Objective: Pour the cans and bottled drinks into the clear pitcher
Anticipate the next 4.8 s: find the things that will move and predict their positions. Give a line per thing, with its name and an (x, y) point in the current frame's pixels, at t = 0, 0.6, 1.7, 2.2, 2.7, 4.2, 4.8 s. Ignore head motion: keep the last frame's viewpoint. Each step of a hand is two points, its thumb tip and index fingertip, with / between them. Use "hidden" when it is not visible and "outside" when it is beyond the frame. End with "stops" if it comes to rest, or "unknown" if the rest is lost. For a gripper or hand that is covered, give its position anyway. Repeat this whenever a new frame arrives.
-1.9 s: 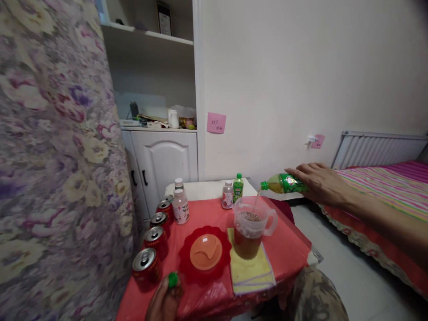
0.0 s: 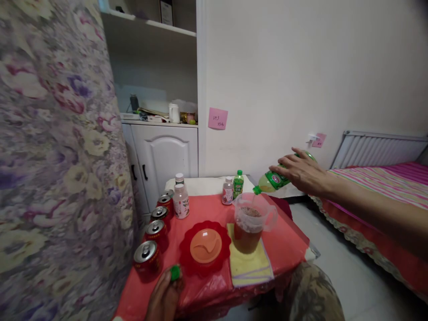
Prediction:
green plastic tea bottle: (277, 177) (270, 179) (278, 185) (281, 186) (290, 228) (246, 271) (237, 275)
green bottle cap: (176, 273) (177, 271) (178, 271) (177, 273) (177, 273) (234, 247) (232, 249)
left hand: (171, 274)/(171, 270) (172, 274)/(171, 270) (173, 276)/(171, 270) (175, 277)/(171, 270) (173, 275)/(171, 272) (238, 248)/(236, 241) (234, 249)/(232, 242)
right hand: (289, 171)/(271, 170) (271, 176)/(260, 176) (280, 180)/(267, 180) (288, 180)/(274, 178) (295, 247)/(274, 212) (257, 298)/(236, 257) (248, 305)/(232, 260)

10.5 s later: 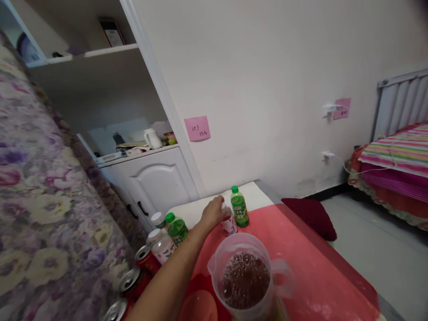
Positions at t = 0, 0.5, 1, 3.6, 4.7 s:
clear bottle with white and pink label: (228, 221) (212, 225) outside hidden hidden
white bottle cap: hidden (203, 210) (151, 283) hidden hidden
left hand: (228, 208)/(225, 202) (208, 211)/(204, 207) (151, 292)/(161, 275) unknown

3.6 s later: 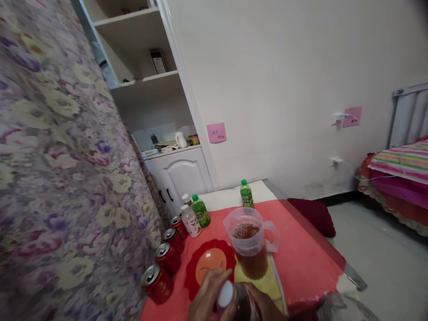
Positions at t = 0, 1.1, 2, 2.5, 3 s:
white bottle cap: hidden hidden (213, 284) (179, 289) (177, 294)

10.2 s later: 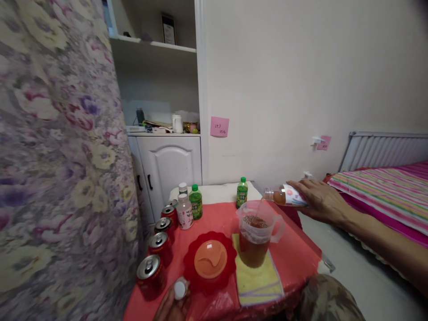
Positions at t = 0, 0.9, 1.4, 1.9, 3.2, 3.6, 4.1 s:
left hand: (174, 292)/(175, 276) (170, 293)/(175, 278) (170, 294)/(173, 277) (167, 291)/(173, 276) (162, 292)/(173, 280) (161, 296)/(170, 281) (164, 304)/(171, 283)
right hand: (295, 202)/(288, 185) (295, 201)/(290, 183) (295, 200)/(289, 183) (295, 199)/(290, 182) (297, 196)/(290, 179) stops

